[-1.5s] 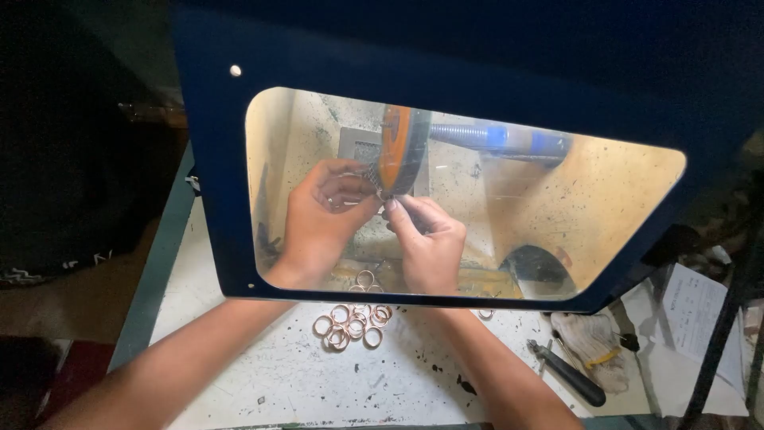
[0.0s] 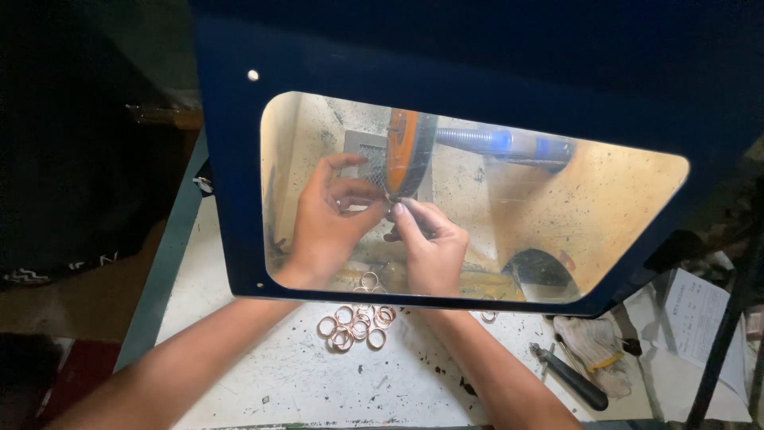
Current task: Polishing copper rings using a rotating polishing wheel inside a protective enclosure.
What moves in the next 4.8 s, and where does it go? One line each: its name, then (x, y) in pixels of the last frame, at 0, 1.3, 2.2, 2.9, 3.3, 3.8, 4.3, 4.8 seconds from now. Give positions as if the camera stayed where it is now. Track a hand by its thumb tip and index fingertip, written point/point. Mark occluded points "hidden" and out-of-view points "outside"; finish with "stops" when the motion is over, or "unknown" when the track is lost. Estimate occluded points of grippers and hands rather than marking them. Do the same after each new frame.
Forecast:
copper ring: (390, 202) (398, 216) (389, 202) (391, 203) (397, 217) (394, 206) stops
left hand: (385, 208)/(363, 160) (393, 226)/(373, 182) (384, 207)/(361, 171) (386, 214)/(359, 176) (393, 227)/(371, 198) (390, 207)/(365, 178) stops
right hand: (395, 207)/(396, 195) (401, 216)/(401, 211) (392, 208)/(392, 195) (394, 209)/(396, 199) (402, 219)/(406, 215) (400, 206)/(395, 199) (396, 204)/(392, 192) (394, 205)/(394, 192)

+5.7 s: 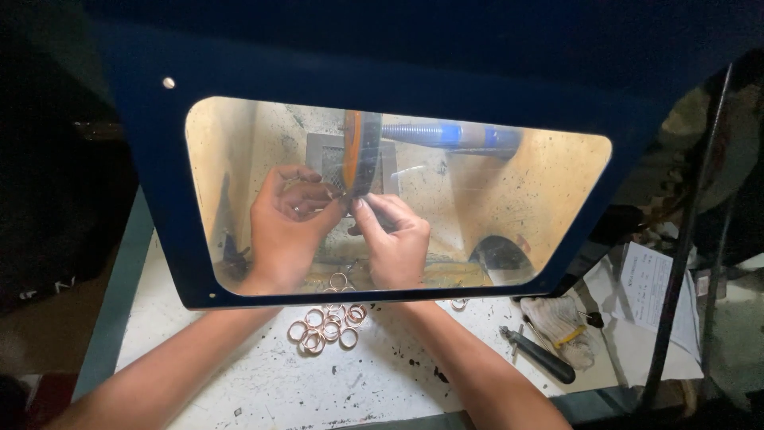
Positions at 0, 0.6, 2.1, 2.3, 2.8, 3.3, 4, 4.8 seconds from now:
left hand: (342, 205)/(316, 175) (353, 219)/(318, 191) (344, 198)/(318, 169) (345, 200)/(326, 168) (347, 201)/(329, 167) (347, 199)/(332, 170) (348, 199)/(336, 173) (349, 198)/(342, 182)
right hand: (350, 200)/(350, 189) (354, 214)/(355, 202) (340, 213)/(350, 199) (340, 209)/(348, 199) (351, 204)/(350, 200) (347, 208)/(349, 199) stops

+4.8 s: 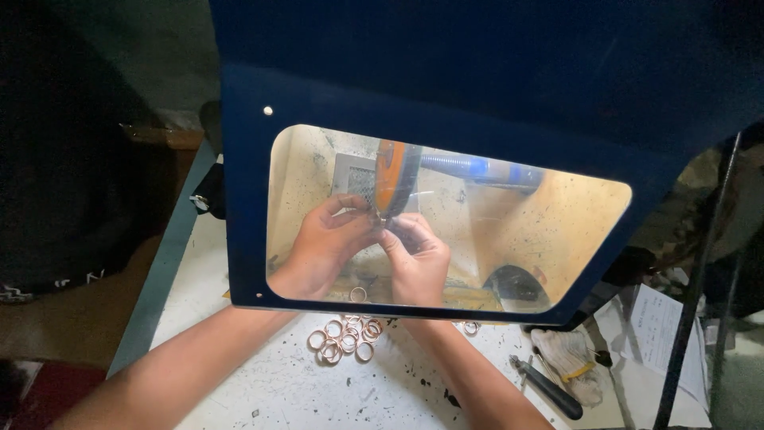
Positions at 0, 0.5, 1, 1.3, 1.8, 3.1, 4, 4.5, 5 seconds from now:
copper ring: (383, 223) (380, 221) (381, 223) (378, 223) hidden hidden (486, 342) stops
copper ring: hidden hidden hidden hidden hidden (377, 235) (376, 220) (370, 216) (380, 223)
left hand: (381, 220)/(375, 204) (380, 220)/(370, 206) (381, 221)/(369, 209) (377, 221)/(366, 209) (359, 226)/(358, 212) (371, 238)/(376, 220) (375, 217)/(378, 208) (377, 215)/(374, 199) (385, 222)/(380, 212)
right hand: (375, 228)/(378, 220) (379, 224)/(380, 220) (377, 224)/(378, 220) (367, 229)/(373, 218) (435, 313)/(433, 302) (383, 236)/(377, 227) (381, 223)/(372, 215) (362, 222)/(362, 206) (384, 224)/(374, 215)

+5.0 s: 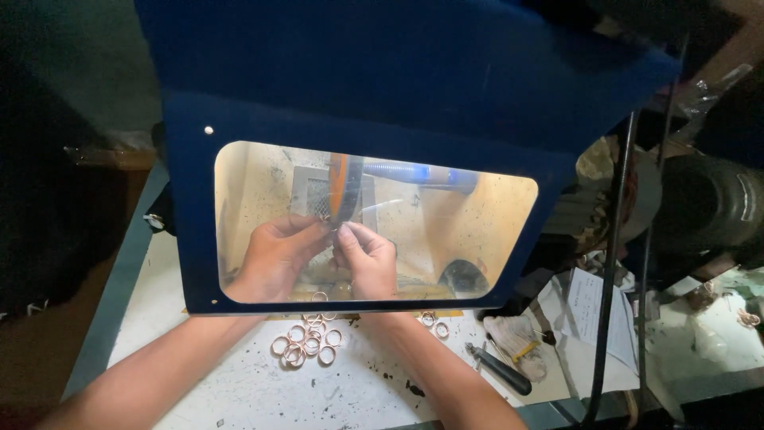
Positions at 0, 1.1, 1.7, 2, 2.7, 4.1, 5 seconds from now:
left hand: (338, 227)/(334, 218) (332, 234)/(333, 223) (329, 234)/(328, 219) (338, 231)/(334, 224) (332, 230)/(319, 214) (333, 246)/(330, 234) (333, 227)/(329, 224)
right hand: (339, 230)/(330, 222) (332, 244)/(328, 232) (326, 244)/(324, 228) (345, 232)/(337, 223) (339, 233)/(335, 223) (341, 243)/(329, 233) (343, 232)/(334, 224)

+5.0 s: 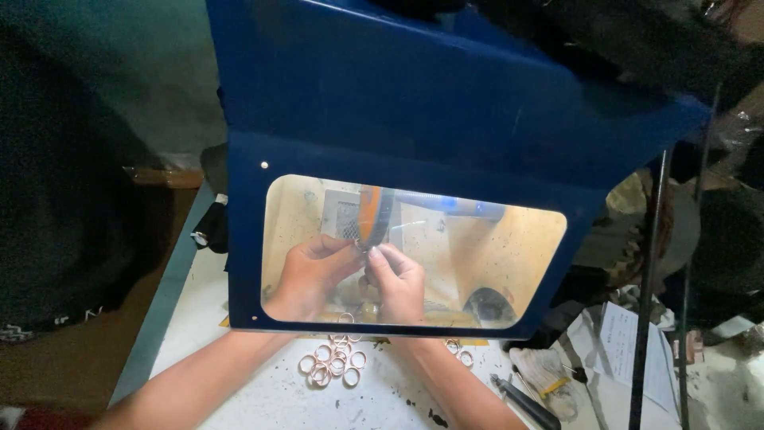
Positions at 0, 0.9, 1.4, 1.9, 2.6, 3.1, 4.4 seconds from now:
left hand: (363, 248)/(359, 245) (368, 256)/(364, 250) (362, 262)/(354, 239) (360, 261)/(348, 239) (363, 272)/(365, 258) (353, 242)/(361, 240) (363, 249)/(361, 249)
right hand: (370, 253)/(362, 245) (370, 260)/(362, 250) (364, 262)/(359, 250) (354, 261)/(350, 246) (371, 269)/(365, 260) (357, 258)/(347, 250) (370, 253)/(361, 267)

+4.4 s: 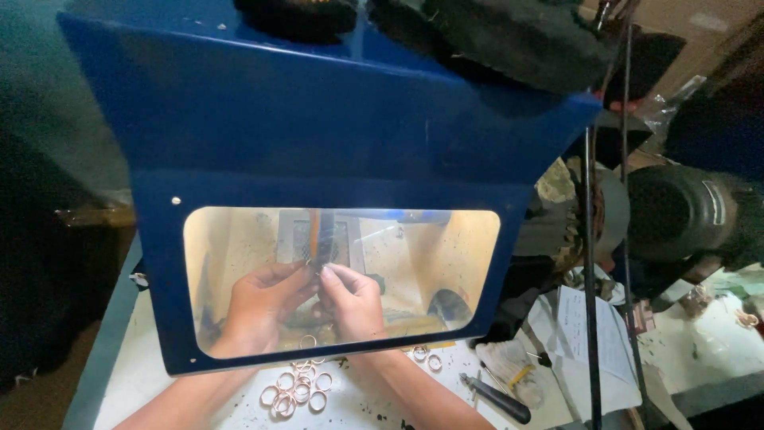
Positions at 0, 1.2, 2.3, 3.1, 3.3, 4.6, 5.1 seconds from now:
copper ring: (315, 269) (319, 269) (313, 277) (312, 284) (316, 279) (285, 260) (286, 265)
left hand: (313, 266)/(313, 265) (315, 269)/(317, 271) (310, 276)/(316, 270) (312, 288)/(313, 282) (312, 284)/(313, 273) (288, 260)/(283, 253) (291, 260)/(283, 252)
right hand: (321, 269)/(314, 284) (322, 273)/(308, 271) (319, 280)/(307, 277) (320, 284)/(312, 284) (322, 282)/(317, 279) (312, 277)/(318, 265) (304, 273)/(300, 269)

